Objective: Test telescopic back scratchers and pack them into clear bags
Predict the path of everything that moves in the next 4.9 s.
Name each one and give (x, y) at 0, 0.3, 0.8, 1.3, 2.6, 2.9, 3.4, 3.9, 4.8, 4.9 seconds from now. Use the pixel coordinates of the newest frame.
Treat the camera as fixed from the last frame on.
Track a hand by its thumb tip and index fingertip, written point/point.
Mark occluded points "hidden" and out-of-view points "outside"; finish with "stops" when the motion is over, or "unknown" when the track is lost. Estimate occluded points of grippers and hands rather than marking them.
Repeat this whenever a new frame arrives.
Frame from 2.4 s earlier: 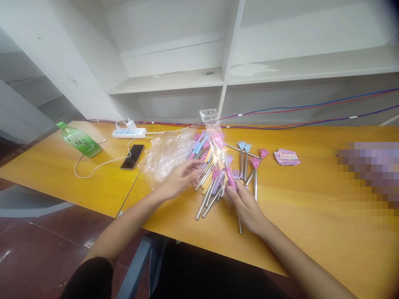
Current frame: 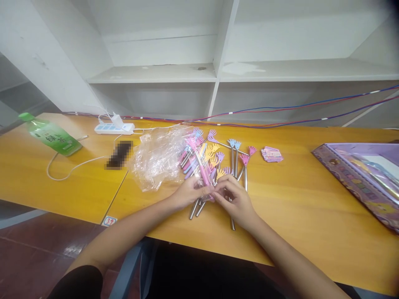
pink telescopic back scratcher: (201, 167) (207, 167) (222, 190) (210, 206) (199, 217) (199, 220) (199, 224) (195, 229) (203, 235) (202, 235)
clear plastic bag: (200, 163) (204, 157) (221, 185) (209, 202) (198, 210) (199, 212) (200, 215) (194, 217) (202, 227) (201, 227)
small pink label card: hidden hidden hidden hidden (276, 157) (284, 159) (291, 151) (195, 200) (203, 213) (202, 214)
left hand: (217, 193)/(213, 186) (222, 206)/(218, 195) (222, 218)/(217, 214) (206, 176)/(204, 165) (202, 170)/(200, 169) (202, 171)/(198, 175) (205, 175)/(198, 179) (197, 164)/(192, 169) (203, 191)/(206, 187) (203, 191)/(206, 188)
right hand: (211, 193)/(215, 195) (211, 194)/(215, 184) (218, 190)/(219, 193) (208, 208)/(204, 206) (274, 159)/(277, 154) (282, 156)/(283, 155) (280, 151)/(279, 158) (195, 198)/(198, 203) (203, 210)/(203, 213) (203, 212)/(203, 215)

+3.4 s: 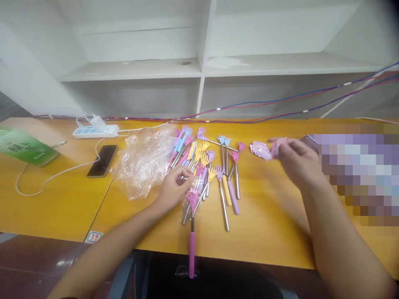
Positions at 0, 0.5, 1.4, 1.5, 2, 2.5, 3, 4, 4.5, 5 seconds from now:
pink telescopic back scratcher: (192, 232) (188, 238) (196, 244) (195, 244) (195, 247) (196, 247) (195, 249) (195, 257) (190, 254) (194, 241)
clear plastic bag: (192, 221) (186, 225) (194, 235) (193, 235) (194, 237) (195, 236) (194, 235) (195, 241) (192, 240) (195, 230)
small pink label card: (278, 146) (186, 206) (195, 219) (194, 220) (193, 223) (197, 222) (205, 207) (197, 195) (194, 202) (201, 186)
left hand: (195, 177)/(189, 182) (186, 167)/(182, 172) (194, 195)/(197, 190) (194, 195)/(197, 192) (186, 193)/(190, 195) (185, 178)/(189, 185) (196, 182)/(197, 181) (199, 182)/(201, 187) (198, 179)/(201, 180) (206, 193)/(206, 176)
right hand: (268, 147)/(267, 154) (185, 204)/(190, 208) (194, 216)/(195, 218) (195, 218)/(195, 221) (194, 220)/(195, 225) (195, 220)/(197, 225) (205, 202)/(205, 206) (206, 192)/(199, 191) (201, 197)/(198, 181) (207, 183)/(205, 180)

